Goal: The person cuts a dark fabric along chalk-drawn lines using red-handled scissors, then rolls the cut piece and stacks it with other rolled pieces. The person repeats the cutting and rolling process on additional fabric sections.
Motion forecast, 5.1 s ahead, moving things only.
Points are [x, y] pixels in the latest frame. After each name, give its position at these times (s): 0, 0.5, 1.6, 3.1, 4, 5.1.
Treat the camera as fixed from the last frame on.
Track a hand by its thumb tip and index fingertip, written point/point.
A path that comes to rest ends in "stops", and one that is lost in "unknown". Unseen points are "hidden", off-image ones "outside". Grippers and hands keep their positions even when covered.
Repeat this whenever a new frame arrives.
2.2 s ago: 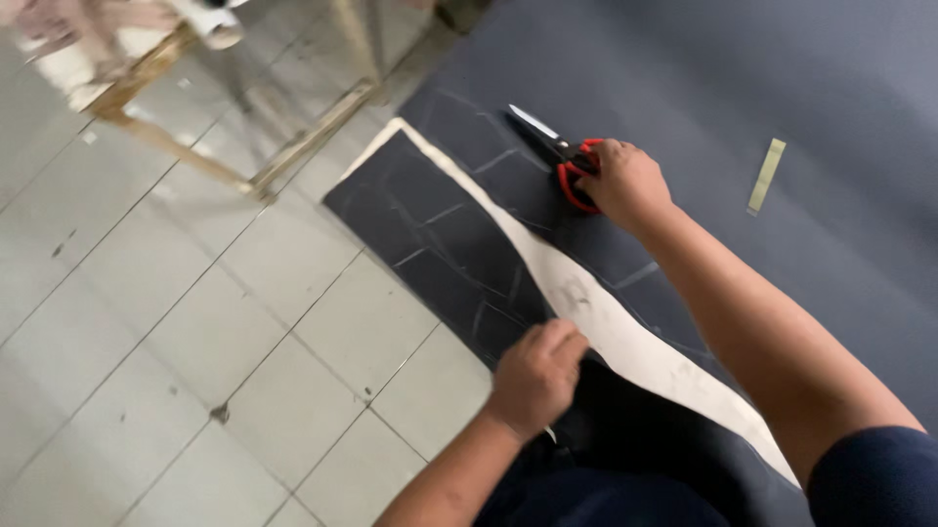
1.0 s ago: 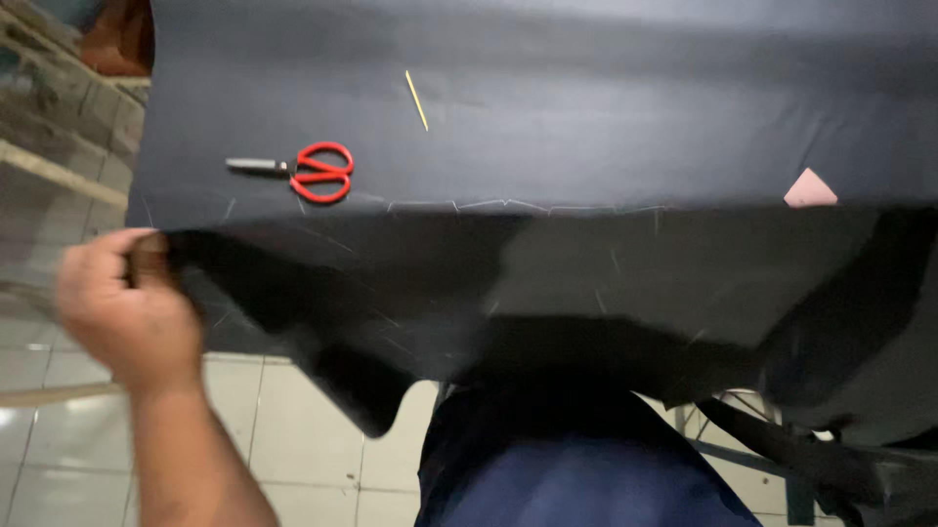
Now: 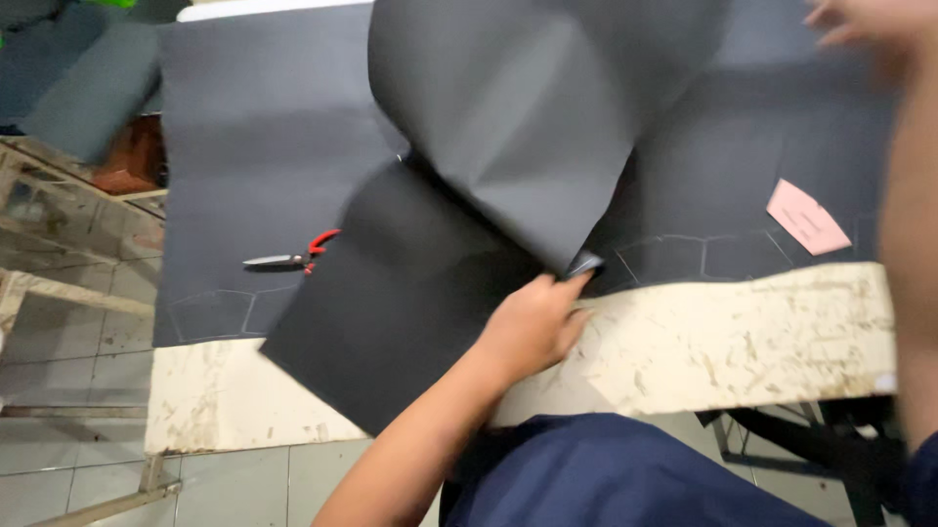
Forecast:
cut strip of dark fabric: [476, 205] [504, 237] [526, 272] [529, 251] [523, 270] [531, 256]
left hand: [583, 319]/[585, 271] [571, 366]/[570, 335] [502, 412]/[492, 403] [421, 422]/[425, 393] [433, 363]/[438, 351] [451, 367]/[449, 357]
right hand: [797, 3]/outside [667, 346]/[669, 328] [515, 441]/[522, 395] [536, 435]/[538, 428] [553, 414]/[560, 391] [569, 430]/[570, 406]

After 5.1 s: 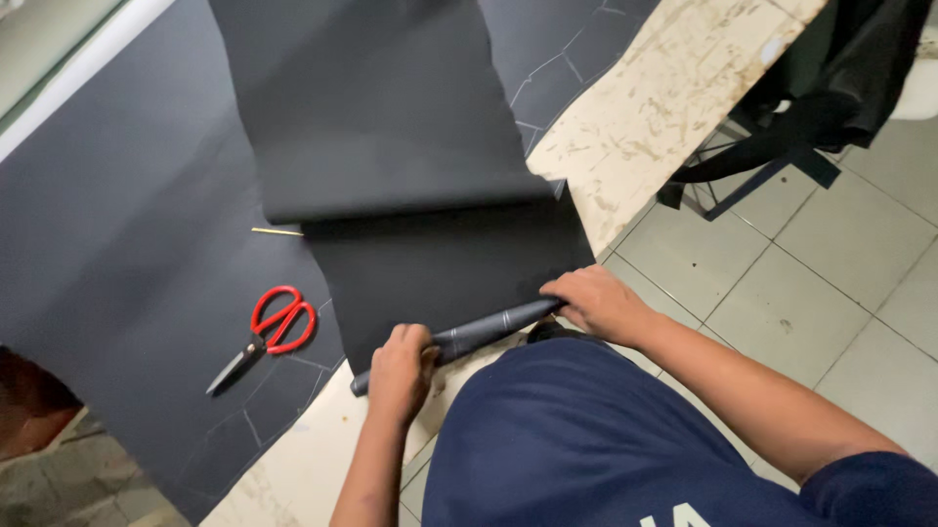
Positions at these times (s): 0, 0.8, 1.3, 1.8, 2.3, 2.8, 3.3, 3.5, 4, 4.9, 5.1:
cut strip of dark fabric: [418, 205] [417, 200] [434, 219] [431, 217] [425, 216] [424, 209] [415, 181] [414, 167] [392, 110] [429, 203] [438, 204]
left hand: [432, 349]/[423, 342] [427, 332]/[420, 306] [441, 354]/[433, 337] [432, 341]/[433, 321] [414, 355]/[406, 348] [422, 357]/[405, 329] [405, 330]/[377, 304] [404, 339]/[371, 311] [409, 343]/[376, 326] [378, 340]/[348, 321] [352, 361]/[345, 343]
right hand: [562, 316]/[547, 297] [534, 290]/[523, 268] [565, 307]/[549, 285] [536, 301]/[520, 272] [538, 329]/[526, 300] [530, 306]/[520, 279] [510, 273]/[499, 255] [505, 276]/[490, 270] [453, 181]/[431, 152] [535, 277]/[515, 270] [534, 310]/[511, 299]

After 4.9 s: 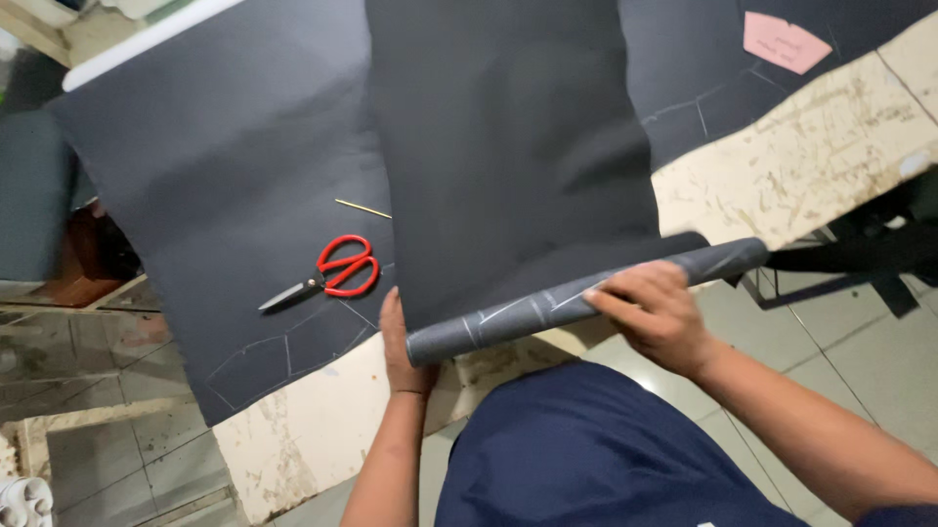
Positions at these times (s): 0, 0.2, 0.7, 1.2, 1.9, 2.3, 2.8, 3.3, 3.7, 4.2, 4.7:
cut strip of dark fabric: [528, 205] [527, 208] [525, 221] [517, 219] [515, 213] [512, 189] [524, 204] [525, 194] [525, 200] [516, 206] [515, 199]
left hand: [423, 316]/[402, 290] [393, 327]/[390, 309] [449, 368]/[434, 349] [446, 371]/[435, 339] [451, 347]/[435, 329] [445, 326]/[416, 299] [444, 358]/[379, 334] [449, 364]/[408, 330] [450, 347]/[416, 307] [447, 353]/[420, 316] [447, 349]/[435, 323]
right hand: [606, 309]/[591, 296] [586, 340]/[568, 322] [598, 361]/[585, 315] [654, 342]/[693, 309] [644, 334]/[648, 306] [600, 282]/[603, 248] [591, 320]/[570, 305] [584, 277]/[585, 241] [669, 275]/[711, 241] [677, 290]/[683, 273] [644, 295]/[671, 256]

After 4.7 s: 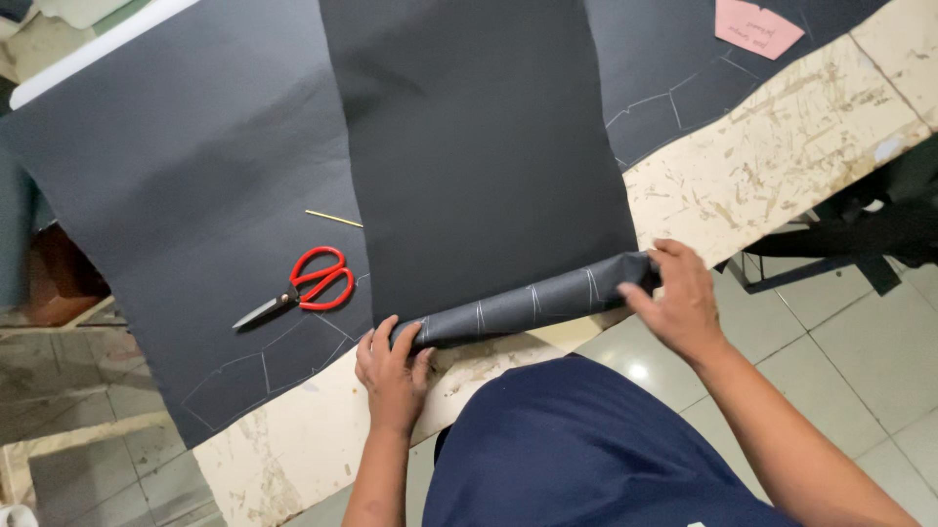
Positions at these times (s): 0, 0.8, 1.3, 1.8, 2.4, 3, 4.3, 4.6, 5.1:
cut strip of dark fabric: [491, 198] [486, 180] [487, 184] [497, 167] [521, 177] [536, 211] [525, 180] stops
left hand: [430, 353]/[417, 327] [405, 351]/[361, 331] [404, 350]/[375, 335] [412, 281]/[383, 281] [438, 329]/[422, 331] [449, 362]/[454, 363] [424, 341]/[405, 324] [436, 303]/[423, 290] [434, 282]/[417, 283]
right hand: [625, 289]/[650, 249] [529, 301]/[517, 240] [543, 311]/[544, 279] [524, 279]/[511, 243] [594, 279]/[576, 262] [661, 268]/[681, 239] [550, 256]/[560, 197] [643, 222]/[660, 207] [619, 280]/[614, 240]

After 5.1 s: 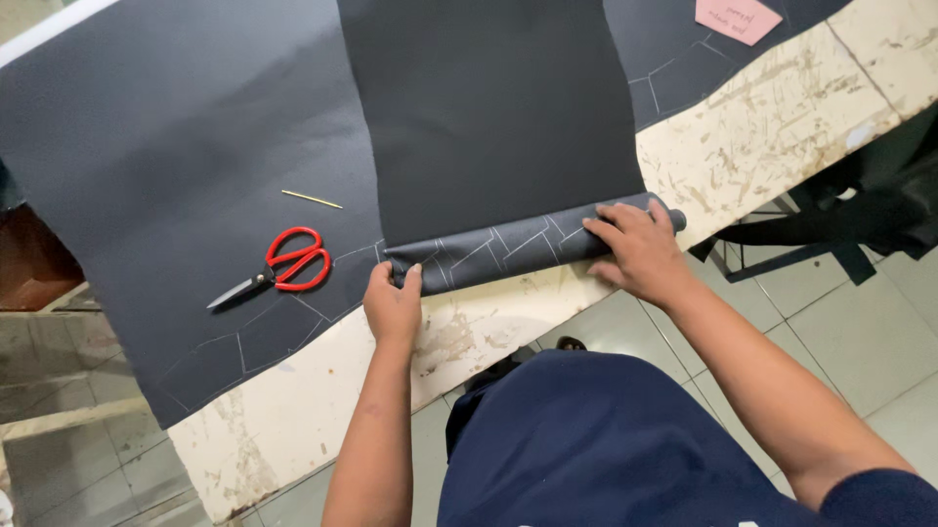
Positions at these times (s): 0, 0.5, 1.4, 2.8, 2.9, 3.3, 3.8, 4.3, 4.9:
cut strip of dark fabric: [506, 168] [516, 206] [508, 174] [512, 185] [512, 187] [520, 192] [522, 203] [548, 229] [548, 224]
left hand: [417, 267]/[399, 268] [428, 332]/[408, 342] [412, 281]/[391, 276] [454, 318]/[429, 284] [451, 319]/[438, 292] [444, 301]/[435, 284] [439, 311]/[430, 306] [459, 311]/[466, 301] [458, 309]/[436, 282]
right hand: [599, 265]/[595, 225] [621, 309]/[609, 283] [602, 253]/[619, 209] [609, 214]/[639, 181] [641, 222]/[668, 206] [645, 263]/[667, 230] [579, 281]/[562, 260] [597, 326]/[574, 284] [552, 323]/[547, 277]

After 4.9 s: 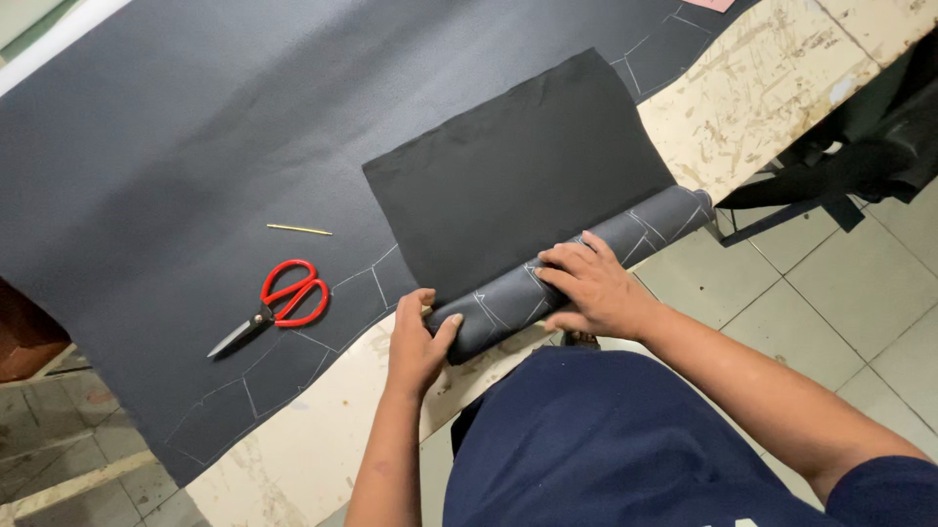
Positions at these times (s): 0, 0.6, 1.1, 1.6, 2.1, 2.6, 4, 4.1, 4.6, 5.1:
cut strip of dark fabric: [535, 220] [527, 200] [451, 279] [444, 243] [485, 280] [586, 362] [517, 192] [487, 165] [523, 152] [509, 172]
left hand: [456, 317]/[431, 293] [431, 301]/[398, 281] [478, 310]/[480, 289] [371, 247]/[395, 219] [400, 280]/[412, 253] [603, 357]/[587, 291] [621, 193]/[609, 172] [596, 177]/[581, 162] [661, 175]/[611, 118] [559, 171]/[551, 164]
right hand: [553, 319]/[541, 274] [557, 254]/[530, 226] [497, 308]/[482, 284] [566, 313]/[511, 259] [602, 311]/[576, 283] [649, 329]/[649, 209] [649, 229]/[655, 137] [653, 232]/[660, 136] [694, 204]/[675, 133] [697, 207]/[677, 143]

